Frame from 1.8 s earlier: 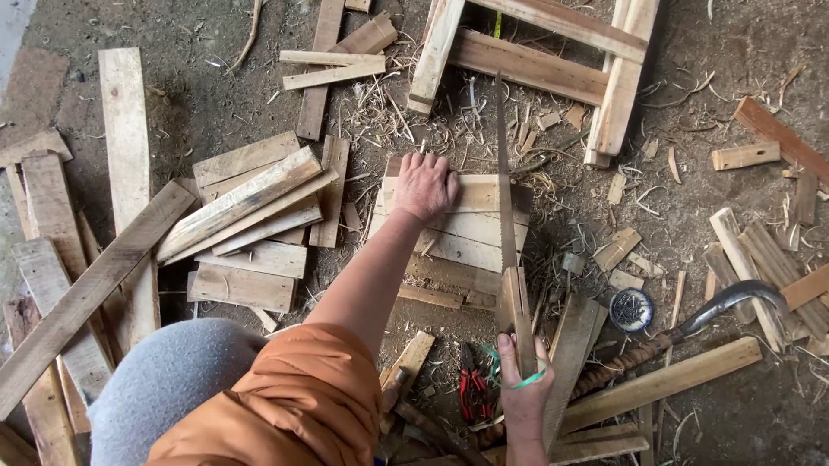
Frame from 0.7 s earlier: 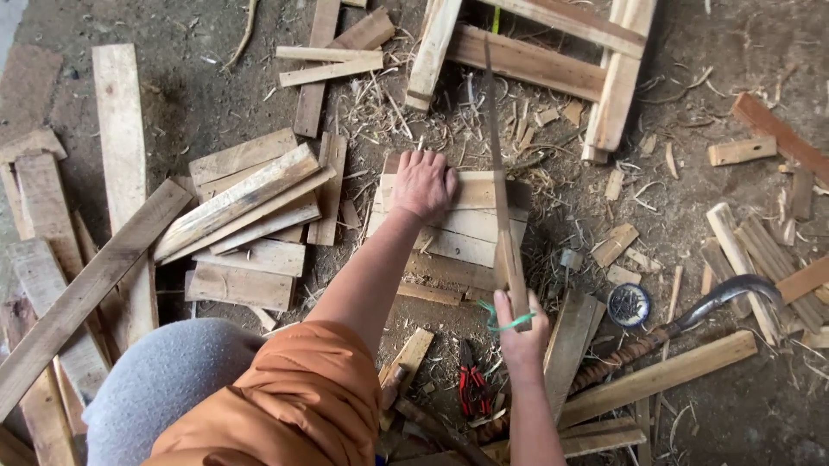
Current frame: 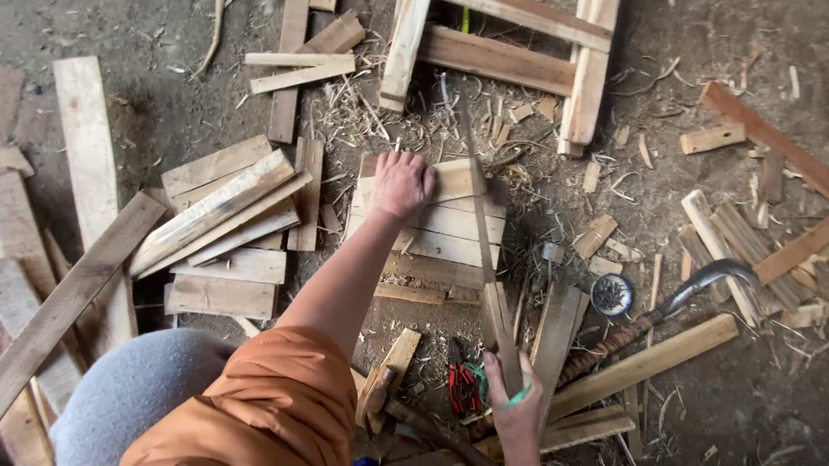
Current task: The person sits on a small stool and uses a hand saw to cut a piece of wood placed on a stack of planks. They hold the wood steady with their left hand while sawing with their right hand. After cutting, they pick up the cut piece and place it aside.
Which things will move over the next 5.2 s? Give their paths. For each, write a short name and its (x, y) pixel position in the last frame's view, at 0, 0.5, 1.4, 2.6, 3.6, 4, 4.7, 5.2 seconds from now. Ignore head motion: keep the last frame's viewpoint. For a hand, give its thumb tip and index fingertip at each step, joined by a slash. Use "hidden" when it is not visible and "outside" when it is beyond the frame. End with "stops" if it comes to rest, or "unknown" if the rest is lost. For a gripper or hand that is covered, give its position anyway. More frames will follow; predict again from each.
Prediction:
hand saw with wooden handle: (487, 255) (501, 277) (491, 262) (488, 221) (488, 224) (487, 209) (493, 262) (495, 270)
short pale wooden plank: (424, 184) (437, 195) stops
left hand: (431, 166)/(418, 178) (451, 182)/(433, 179) (446, 181)/(444, 167) (429, 165)/(419, 174) stops
right hand: (488, 358)/(486, 365) (505, 390)/(503, 395) (491, 367)/(488, 375) (485, 320)/(485, 323) (487, 320)/(486, 319) (487, 304)/(486, 308) (491, 370)/(488, 372) (494, 378)/(491, 381)

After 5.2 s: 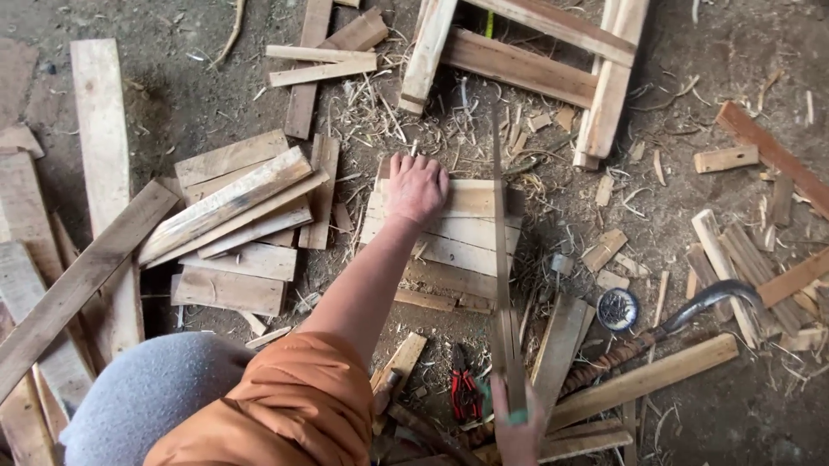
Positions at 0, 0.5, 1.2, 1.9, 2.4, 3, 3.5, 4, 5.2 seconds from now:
hand saw with wooden handle: (501, 274) (499, 272) (500, 267) (499, 274) (503, 280) (500, 274) (501, 275) (499, 277) (499, 257)
short pale wooden plank: (442, 198) (436, 188) (436, 186) (435, 189) (438, 190) (439, 194) (440, 193) (439, 192) (437, 178)
left hand: (444, 168)/(433, 179) (447, 172)/(435, 177) (442, 162)/(432, 180) (444, 170)/(432, 176) (444, 157)/(431, 171) (443, 162)/(431, 177) (446, 160)/(435, 177) (446, 159)/(434, 176) (440, 150)/(429, 172)
right hand: (496, 383)/(493, 386) (496, 378)/(489, 390) (502, 373)/(497, 389) (501, 380)/(498, 389) (505, 395)/(502, 402) (495, 382)/(493, 386) (495, 382)/(493, 387) (494, 382)/(490, 386) (495, 355)/(492, 358)

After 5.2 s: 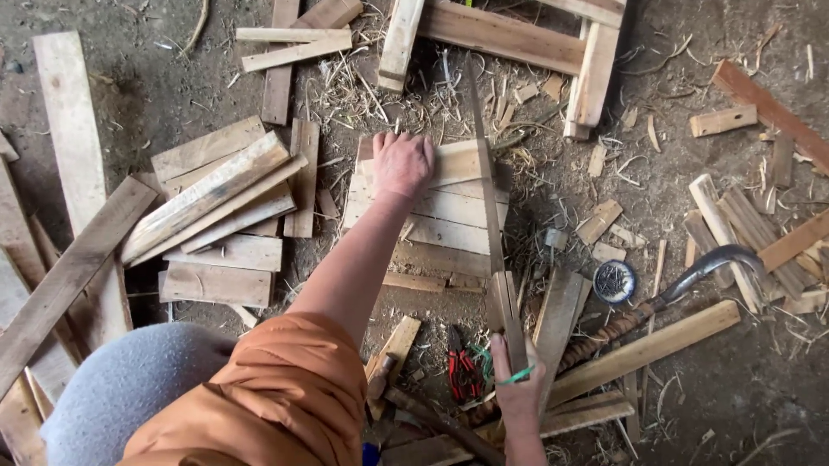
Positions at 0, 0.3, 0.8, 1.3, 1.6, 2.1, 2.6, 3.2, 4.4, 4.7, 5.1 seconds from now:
hand saw with wooden handle: (495, 242) (493, 244) (507, 239) (507, 232) (498, 207) (504, 210) (513, 229) (499, 204) (504, 214) (507, 210) (505, 220)
right hand: (495, 341)/(492, 344) (494, 348)/(491, 351) (521, 348)/(516, 346) (524, 336)/(522, 348) (512, 309)/(522, 297) (521, 314)/(528, 302) (537, 341)/(540, 325) (509, 302)/(514, 297) (521, 316)/(524, 311) (531, 318)/(530, 318) (527, 327)/(528, 334)

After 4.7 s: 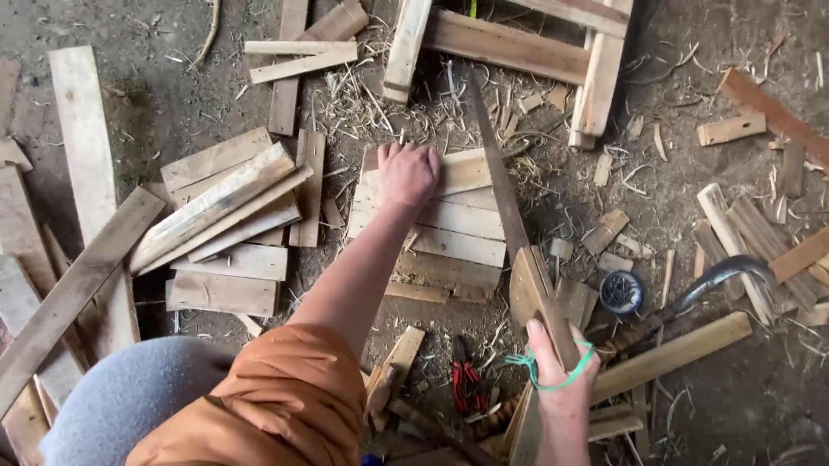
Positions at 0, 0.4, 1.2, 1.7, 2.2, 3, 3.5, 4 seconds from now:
hand saw with wooden handle: (512, 223) (510, 233) (511, 242) (507, 249) (501, 241) (501, 237) (486, 231) (491, 240)
left hand: (434, 150)/(426, 171) (441, 155)/(429, 170) (446, 211)/(429, 152) (440, 213)/(427, 155) (429, 206)/(419, 161) (426, 152)/(415, 163) (424, 148)/(411, 174) (425, 151)/(412, 176)
right hand: (536, 332)/(535, 332) (532, 341)/(533, 348) (523, 351)/(523, 356) (522, 361)/(520, 366) (519, 348)/(517, 342) (517, 349)/(516, 353) (503, 337)/(504, 345) (506, 348)/(506, 354)

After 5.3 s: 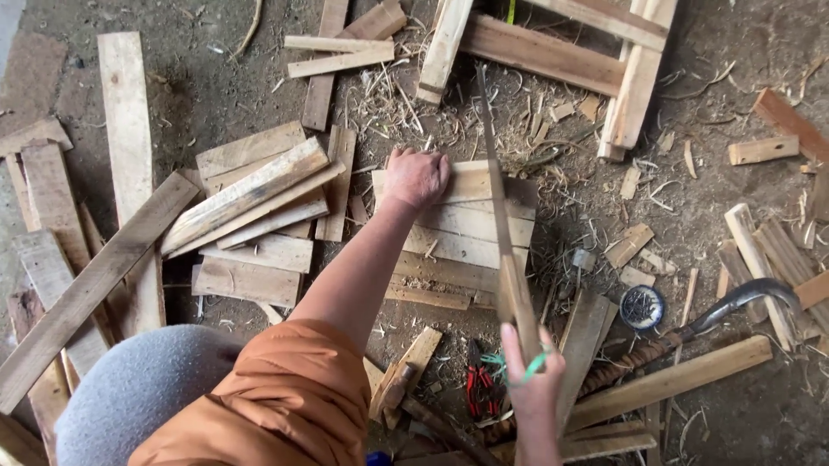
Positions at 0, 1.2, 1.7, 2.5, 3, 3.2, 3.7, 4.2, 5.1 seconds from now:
hand saw with wooden handle: (503, 227) (504, 246) (504, 257) (497, 221) (498, 234) (502, 263) (503, 259) (502, 248) (502, 265)
right hand: (506, 332)/(510, 324) (504, 359)/(504, 358) (506, 369)/(502, 375) (495, 322)/(498, 318) (495, 338)/(502, 333) (502, 374)/(499, 373) (501, 370)/(502, 365) (504, 357)/(512, 343) (501, 376)/(498, 380)

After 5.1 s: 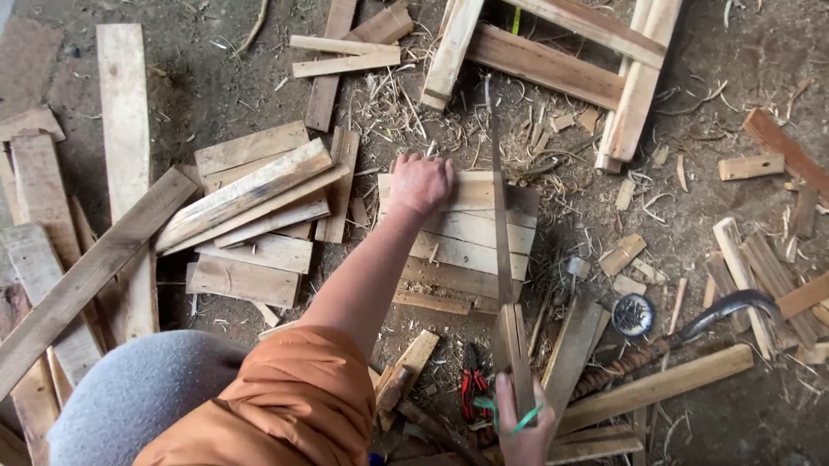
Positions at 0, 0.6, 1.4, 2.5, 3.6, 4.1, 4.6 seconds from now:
hand saw with wooden handle: (504, 272) (503, 250) (507, 272) (507, 250) (596, 388) outside outside
short pale wooden plank: (442, 190) (442, 178) (442, 185) (438, 177) (481, 205) (514, 292) (505, 391)
left hand: (451, 160)/(435, 189) (453, 153)/(435, 185) (455, 155)/(438, 182) (450, 152)/(433, 179) (460, 222)/(442, 189) (480, 300)/(464, 274) (458, 432)/(463, 378)
right hand: (501, 382)/(498, 385) (499, 358)/(494, 366) (499, 383)/(499, 380) (511, 375)/(514, 374) outside outside outside

